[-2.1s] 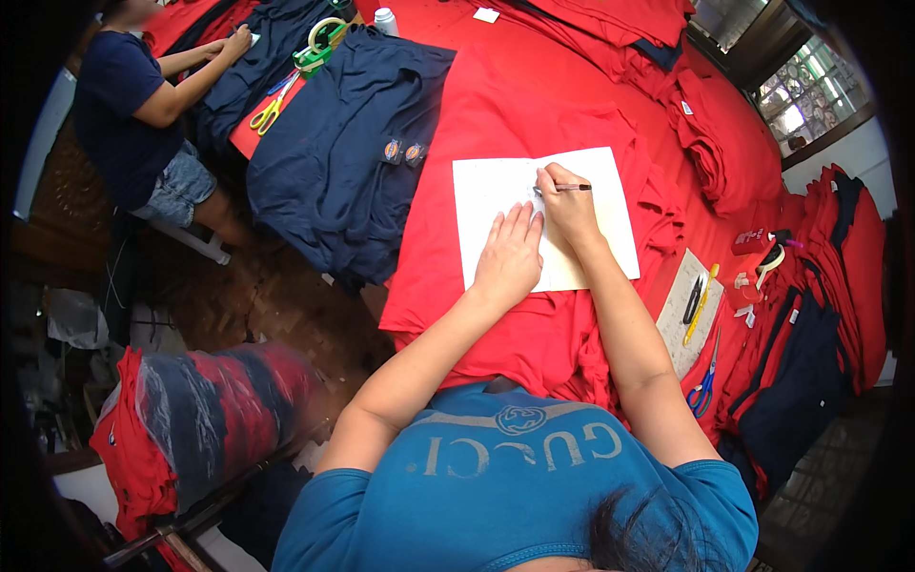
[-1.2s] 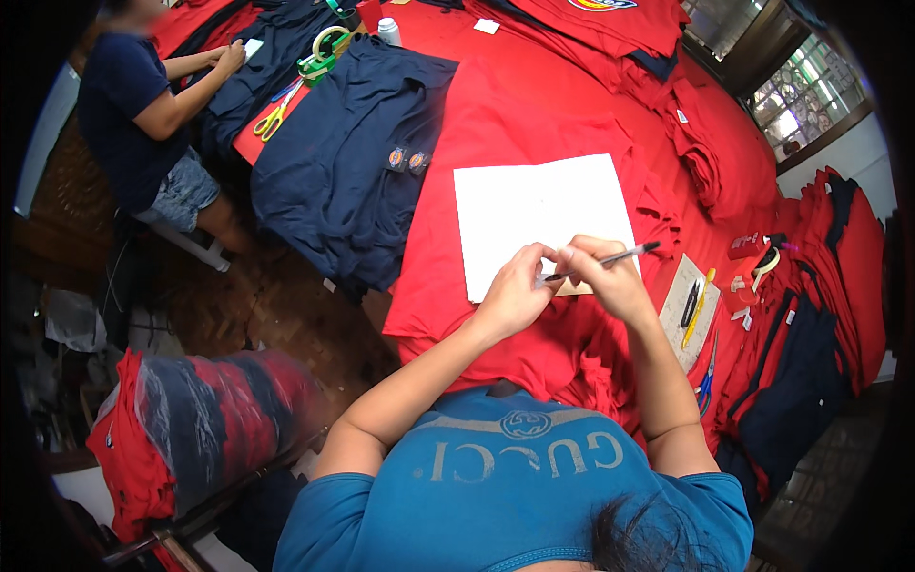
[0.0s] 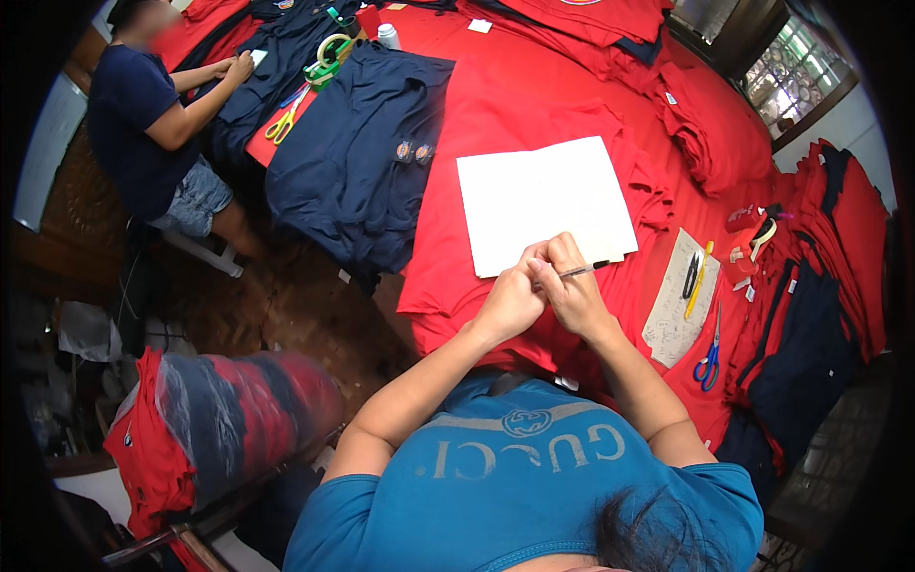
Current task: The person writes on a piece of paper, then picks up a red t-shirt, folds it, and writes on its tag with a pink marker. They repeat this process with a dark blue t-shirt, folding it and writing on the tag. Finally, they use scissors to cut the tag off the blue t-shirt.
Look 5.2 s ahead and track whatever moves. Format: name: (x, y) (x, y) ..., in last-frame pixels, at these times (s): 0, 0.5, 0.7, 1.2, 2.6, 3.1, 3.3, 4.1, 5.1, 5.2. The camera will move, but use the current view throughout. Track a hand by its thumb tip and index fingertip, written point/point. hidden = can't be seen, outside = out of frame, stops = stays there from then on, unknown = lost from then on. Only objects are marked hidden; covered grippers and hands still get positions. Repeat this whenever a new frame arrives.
white paper notebook: (546, 204) (546, 204) (542, 206) (595, 200) (678, 320) (677, 323) (674, 342) (669, 347) hidden hidden
black ballpoint pen: (576, 270) (628, 223) (614, 214) (628, 196) (703, 343) (694, 343) (694, 345) (728, 292) (303, 77) (326, 49)
left hand: (547, 275)/(548, 249) (477, 254)/(455, 219) (479, 242)/(447, 205) (554, 232)/(551, 218) (663, 321)/(667, 287) (657, 338)/(656, 308) (656, 369)/(658, 335) (660, 389)/(653, 362) (302, 100)/(295, 101) (320, 60)/(311, 61)
right hand: (537, 262)/(542, 264) (624, 231)/(627, 215) (605, 233)/(630, 209) (600, 218)/(608, 211) (689, 346)/(690, 352) (681, 350)/(685, 357) (681, 351)/(684, 355) (719, 307)/(721, 291) (804, 353)/(774, 309) (697, 278)/(708, 207)

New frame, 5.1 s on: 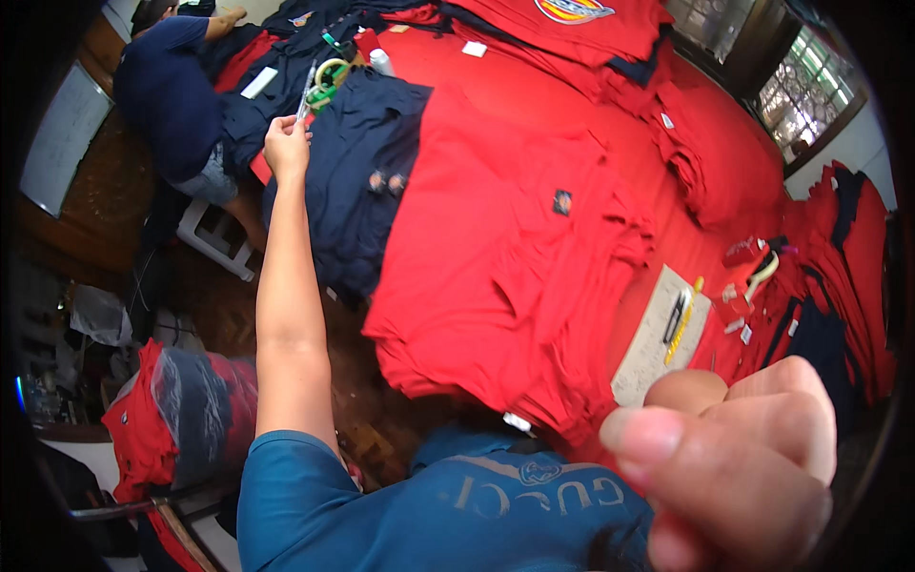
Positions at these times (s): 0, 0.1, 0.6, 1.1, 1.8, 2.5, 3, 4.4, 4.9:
black ballpoint pen: (305, 97) (329, 70) hidden hidden hidden hidden hidden hidden hidden
red shirt with logo patch: (486, 250) (486, 250) (486, 250) (486, 250) (502, 238) (514, 188) (303, 97) (502, 133) (505, 269)
left hand: (302, 119)/(296, 120) (323, 81)/(315, 82) (340, 37)/(339, 40) (425, 52)/(413, 27) (530, 317)/(546, 297) (397, 279)/(403, 265) (148, 67)/(146, 43) (52, 179)/(51, 168) (453, 227)/(454, 184)
right hand: (633, 499)/(625, 415) (551, 348)/(571, 262) (473, 303)/(486, 265) (480, 287)/(487, 256) (573, 376)/(579, 360) (773, 177)/(751, 160) (853, 141)/(839, 116) unknown

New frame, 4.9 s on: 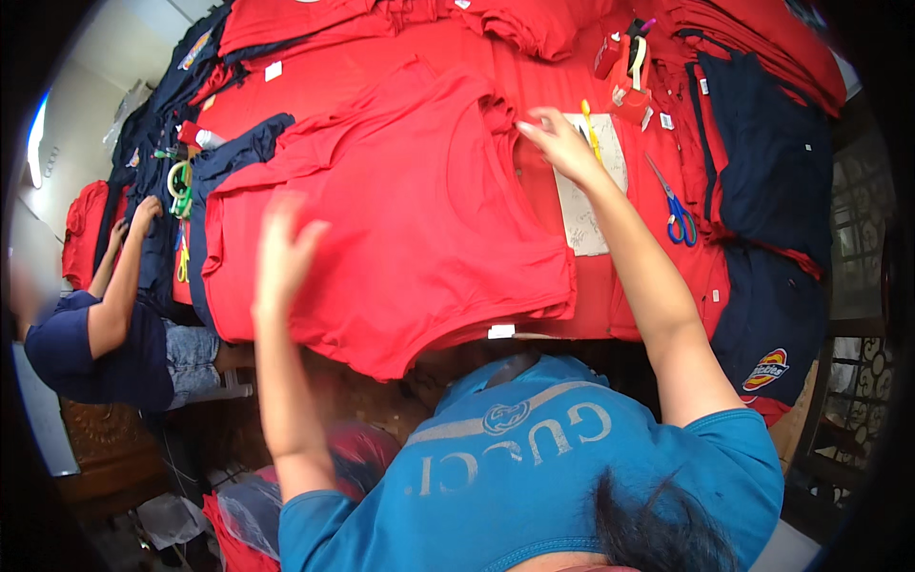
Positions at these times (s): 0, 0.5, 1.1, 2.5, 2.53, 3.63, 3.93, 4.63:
red shirt with logo patch: (393, 222) (323, 246) (310, 245) hidden hidden hidden hidden hidden
stack of red shirts: (479, 207) (387, 212) (377, 222) (304, 230) (289, 234) (322, 252) (300, 259) (468, 176)
left hand: (325, 226)/(302, 194) (469, 265)/(444, 235) (371, 242)/(400, 225) (373, 298)/(276, 319) (368, 294)/(265, 323) (437, 321)/(370, 333) (284, 440)/(263, 450) (308, 216)/(271, 195)
right hand: (520, 124)/(530, 120) (503, 175)/(468, 193) (552, 273)/(530, 278) (276, 184)/(259, 179) (248, 180)/(234, 176) (416, 99)/(400, 103) (592, 121)/(578, 120) (546, 21)/(551, 32)

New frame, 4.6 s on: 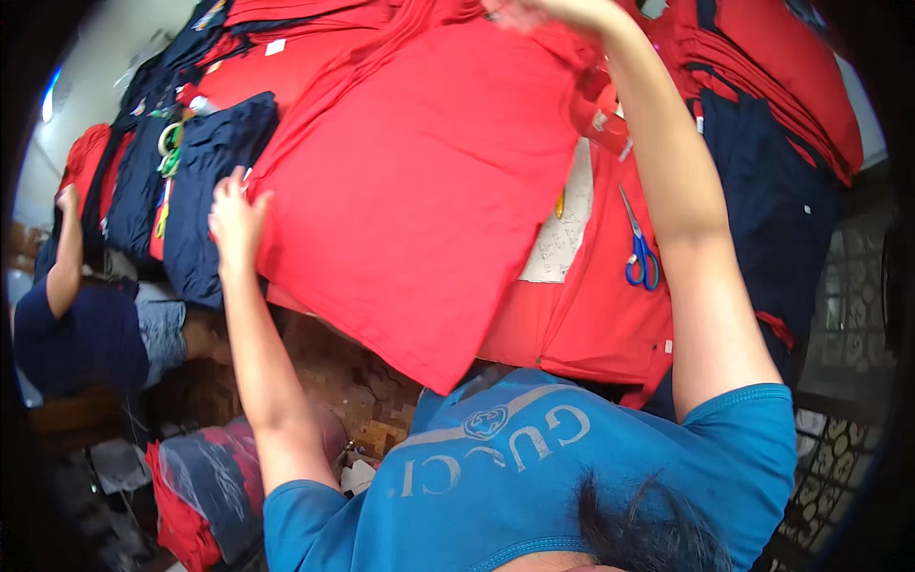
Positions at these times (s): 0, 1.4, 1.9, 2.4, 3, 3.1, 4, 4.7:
stack of red shirts: (415, 186) (377, 148) (388, 145) (396, 178) (396, 178) (396, 178) (396, 178) (418, 171)
pink marker: (629, 43) (629, 43) (629, 43) (629, 43) (634, 33) (545, 76) (333, 276) (275, 229)
pink marker cap: hidden hidden hidden hidden hidden (579, 73) (330, 299) (250, 265)
black thread snips: hidden (534, 167) (563, 173) (571, 190) (571, 190) (571, 190) hidden hidden
yellow utility knife: (560, 203) (551, 154) (575, 162) stops
left hand: (264, 210)/(233, 186) (413, 218)/(417, 213) (407, 229)/(403, 213) (480, 290)/(486, 254) (459, 307)/(432, 274) (418, 290)/(383, 267) (340, 313)/(320, 289) (255, 254)/(259, 254)
right hand: (498, 33)/(507, 46) (548, 183)/(544, 167) (511, 200)/(522, 173) (600, 121)/(595, 118) (627, 35)/(630, 21) (516, 79)/(503, 77) (334, 293)/(335, 286) (258, 229)/(257, 234)

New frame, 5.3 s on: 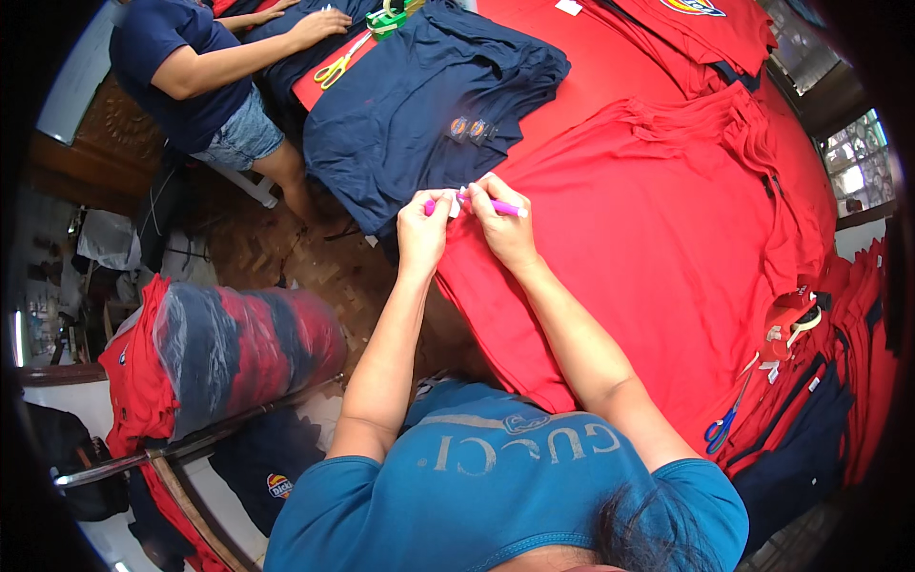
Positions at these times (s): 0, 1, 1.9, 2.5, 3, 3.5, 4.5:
pink marker: (499, 206) (541, 234) (558, 242) (540, 231) (569, 244) (557, 239) (549, 229)
pink marker cap: (430, 207) (452, 208) (459, 205) (470, 228) (460, 207) (466, 221) (454, 194)
left hand: (447, 193)/(453, 193) (473, 205)/(479, 209) (473, 202)/(465, 192) (496, 232)/(502, 237) (479, 200)/(476, 199) (487, 216)/(497, 220) (477, 197)/(482, 197)
right hand: (475, 188)/(472, 196) (513, 208)/(500, 213) (525, 216)/(517, 212) (517, 212)/(517, 195) (539, 213)/(524, 212) (526, 206)/(520, 197) (517, 199)/(506, 201)

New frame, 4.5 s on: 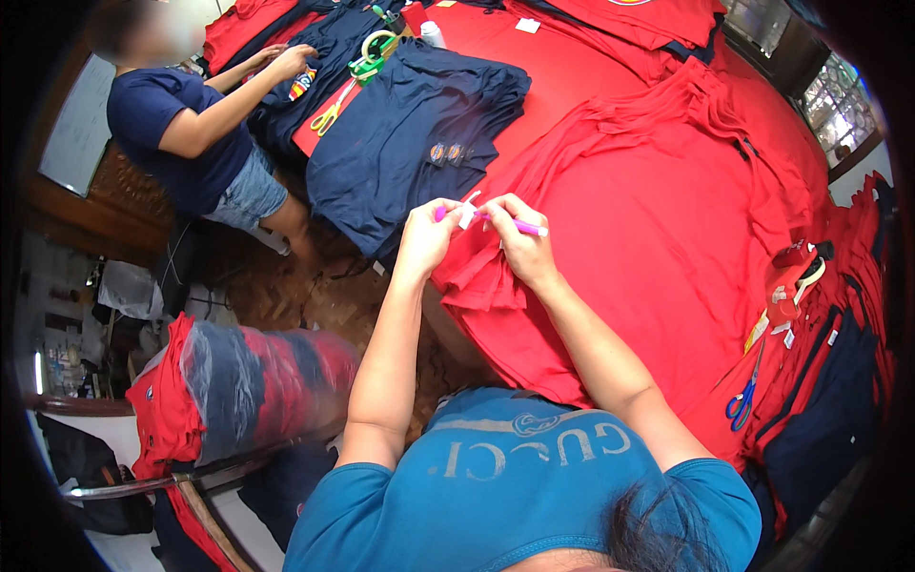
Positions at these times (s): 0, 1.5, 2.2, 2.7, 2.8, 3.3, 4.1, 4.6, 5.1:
pink marker: (520, 226) (523, 229) (548, 226) (524, 236) (532, 235) (532, 235) (520, 231) (539, 231) (534, 232)
pink marker cap: (440, 213) (453, 211) (465, 225) (464, 231) (463, 230) (461, 227) (458, 220) (471, 274) (451, 230)
left hand: (461, 212)/(467, 212) (468, 211)/(470, 214) (482, 235)/(470, 222) (479, 229)/(485, 229) (478, 231)/(483, 230) (474, 225)/(459, 218) (476, 221)/(480, 222) (478, 269)/(471, 269) (468, 230)/(462, 231)
right hand: (492, 206)/(484, 211) (497, 212)/(491, 216) (522, 205)/(507, 210) (500, 224)/(496, 227) (502, 224)/(499, 220) (504, 221)/(502, 210) (496, 217)/(491, 217) (512, 212)/(503, 209) (504, 219)/(492, 224)

